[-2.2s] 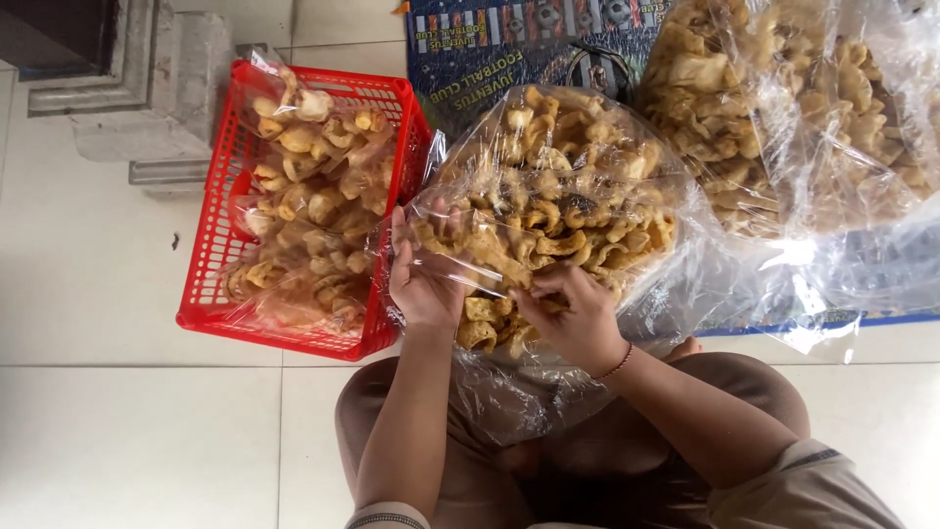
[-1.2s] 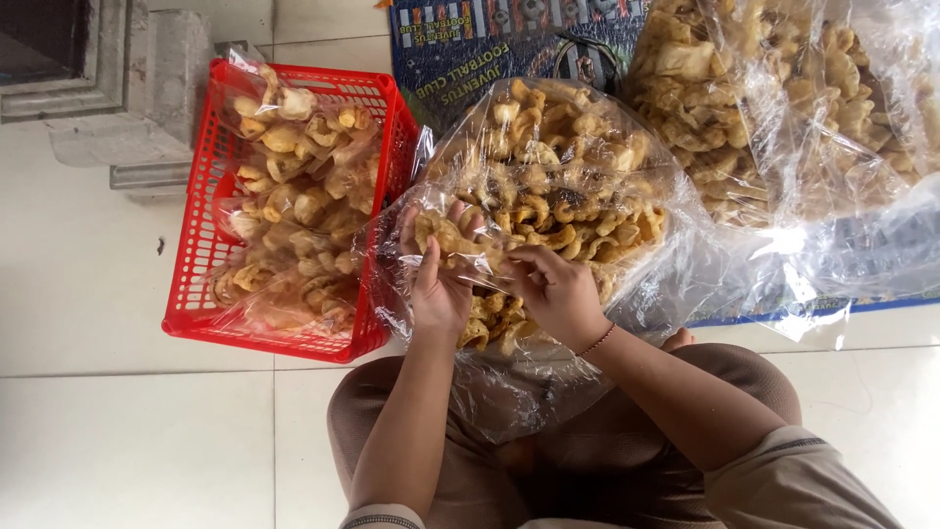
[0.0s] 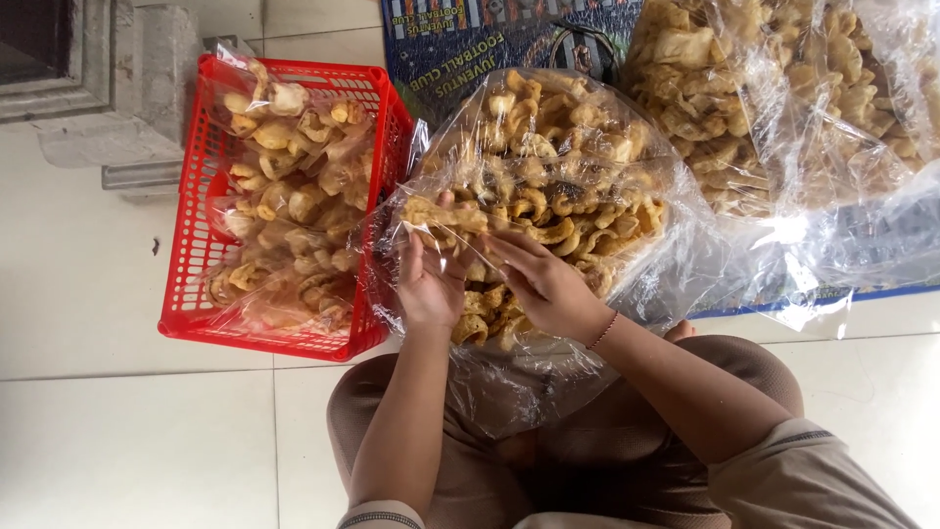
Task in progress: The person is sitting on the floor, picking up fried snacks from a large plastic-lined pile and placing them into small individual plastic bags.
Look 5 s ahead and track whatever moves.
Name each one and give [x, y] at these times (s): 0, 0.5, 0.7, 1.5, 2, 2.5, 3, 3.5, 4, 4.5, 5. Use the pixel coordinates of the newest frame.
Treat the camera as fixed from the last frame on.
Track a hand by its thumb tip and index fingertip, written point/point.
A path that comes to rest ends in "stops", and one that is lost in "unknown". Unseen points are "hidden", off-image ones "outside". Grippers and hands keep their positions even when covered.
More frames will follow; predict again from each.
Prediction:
small clear plastic bag of fried snacks: [442, 228] [406, 219] [408, 219] [410, 223] [427, 224] [441, 231] [459, 233] [464, 238] [465, 237] [465, 231] [481, 318]
left hand: [411, 235]/[425, 220] [367, 233]/[381, 200] [366, 235]/[383, 201] [372, 234]/[389, 199] [386, 232]/[397, 199] [396, 228]/[414, 193] [432, 236]/[439, 209] [439, 245]/[423, 221] [471, 252]/[443, 222] [473, 250]/[451, 212] [481, 301]/[489, 273]
right hand: [508, 268]/[480, 239] [569, 237]/[564, 225] [569, 237]/[559, 214] [554, 227]/[551, 220] [539, 265]/[518, 257] [546, 265]/[516, 261] [533, 260]/[531, 248] [519, 275]/[502, 265] [512, 281]/[505, 273] [543, 259]/[520, 230] [492, 312]/[480, 314]

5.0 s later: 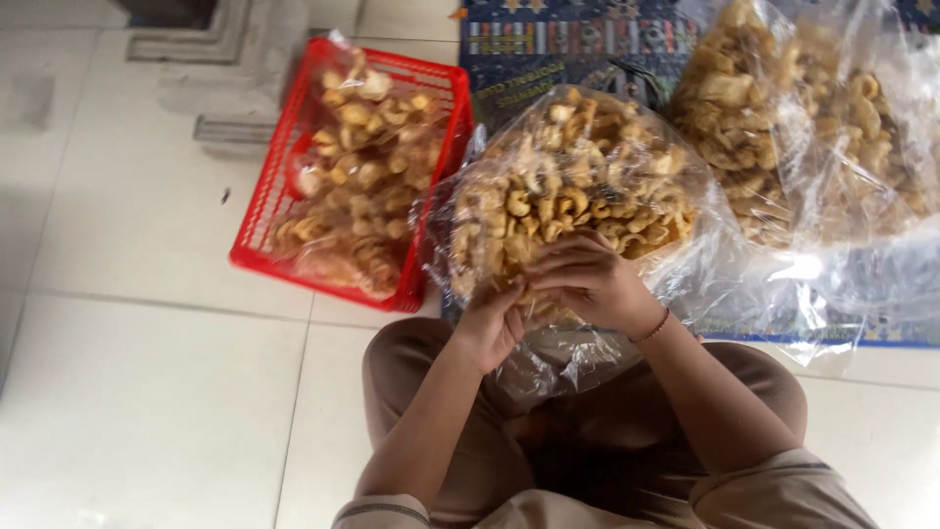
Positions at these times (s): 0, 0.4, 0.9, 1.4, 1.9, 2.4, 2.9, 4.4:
small clear plastic bag of fried snacks: [521, 292] [478, 362] [256, 181] [278, 164] [306, 176] [297, 200] [311, 224] [370, 453]
left hand: [522, 279]/[530, 259] [505, 359]/[493, 326] [229, 189]/[215, 181] [255, 166]/[256, 171] [280, 175]/[278, 174] [282, 194]/[285, 189] [330, 234]/[283, 213] [448, 497]/[448, 480]
right hand: [535, 283]/[526, 281] [505, 333]/[489, 329] [642, 341]/[650, 303] [647, 348]/[648, 310] [641, 349]/[640, 313] [658, 378]/[661, 340] [847, 476]/[897, 455] outside

